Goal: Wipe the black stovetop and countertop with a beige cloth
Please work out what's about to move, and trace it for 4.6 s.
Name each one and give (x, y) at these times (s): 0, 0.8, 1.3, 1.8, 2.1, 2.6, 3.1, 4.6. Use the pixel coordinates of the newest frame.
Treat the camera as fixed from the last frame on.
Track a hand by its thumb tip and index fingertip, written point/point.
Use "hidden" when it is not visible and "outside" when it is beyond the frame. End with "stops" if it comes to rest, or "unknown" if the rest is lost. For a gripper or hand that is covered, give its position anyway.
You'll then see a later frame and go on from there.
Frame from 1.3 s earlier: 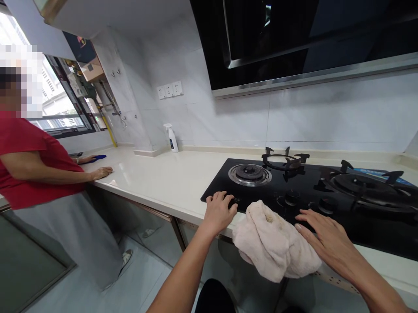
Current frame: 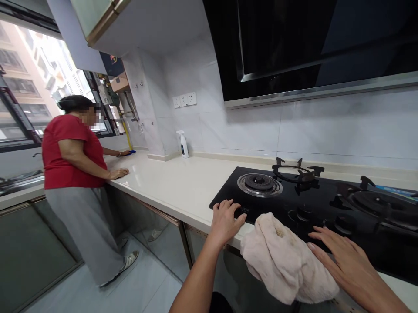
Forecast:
beige cloth: (286, 260) (286, 260) (249, 246) (305, 264) outside outside (358, 269) (311, 204)
left hand: (245, 215)/(241, 207) (247, 218)/(243, 209) (244, 216)/(242, 208) (241, 215)/(240, 209) (239, 211)/(239, 206) (238, 209)/(238, 205) (239, 206)/(239, 208) (237, 215)/(239, 210)

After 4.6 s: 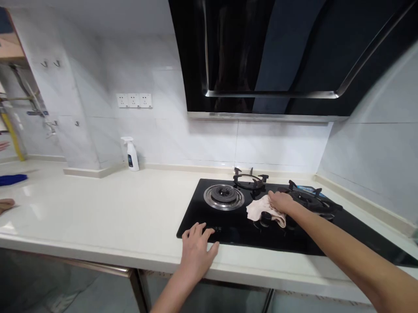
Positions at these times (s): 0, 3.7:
beige cloth: (266, 210) (132, 204)
right hand: (267, 202)/(269, 197) (118, 204)/(120, 196)

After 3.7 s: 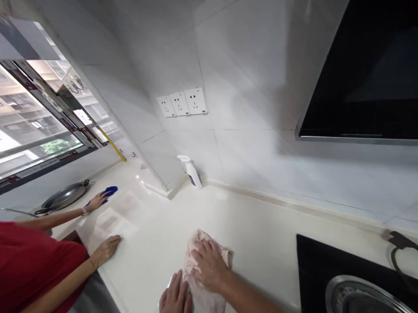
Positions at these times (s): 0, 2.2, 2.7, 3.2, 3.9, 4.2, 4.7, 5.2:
beige cloth: (208, 268) (250, 246) (189, 240) (222, 258) (200, 252) (191, 287) (255, 273) (238, 284)
right hand: (194, 267)/(194, 248) (238, 241)/(244, 232) (181, 246)/(185, 235) (215, 259)/(213, 243) (191, 250)/(192, 233) (181, 301)/(171, 292) (245, 270)/(243, 255) (247, 269)/(249, 252)

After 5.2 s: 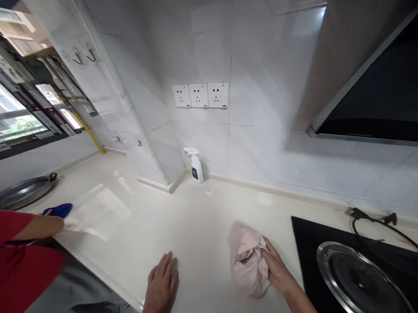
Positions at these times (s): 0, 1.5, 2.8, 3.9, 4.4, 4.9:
beige cloth: (251, 261) (274, 248) (247, 253) (256, 243) (190, 249) (208, 229)
left hand: (174, 274)/(176, 259) (178, 268)/(180, 253) (175, 265)/(176, 252) (267, 270)/(267, 245) (195, 259)/(191, 246) unknown
right hand: (260, 246)/(256, 234) (268, 241)/(268, 229) (238, 261)/(238, 244) (281, 260)/(279, 245) stops

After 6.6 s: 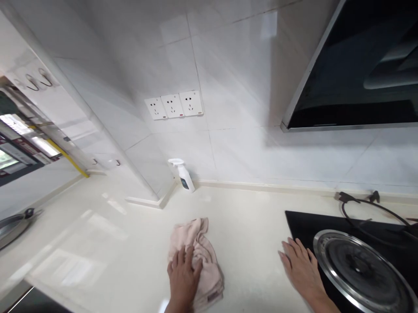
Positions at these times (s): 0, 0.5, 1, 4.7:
beige cloth: (195, 263) (232, 280) (222, 272) (169, 272)
left hand: (195, 265)/(196, 249) (231, 283)/(230, 279) (210, 249)/(212, 256) (172, 275)/(168, 259)

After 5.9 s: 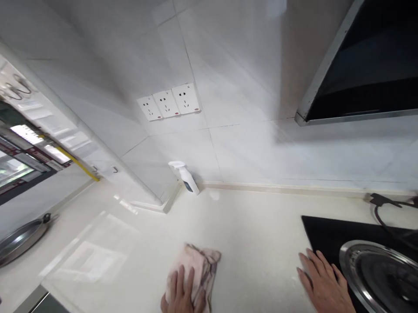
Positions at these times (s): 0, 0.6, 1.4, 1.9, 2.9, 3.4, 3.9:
beige cloth: hidden (235, 235) (256, 261) (278, 217) (290, 218) (297, 218) (234, 248)
right hand: (304, 273)/(300, 255) (300, 271)/(298, 254) (243, 269)/(236, 251) (262, 227)/(266, 218) unknown

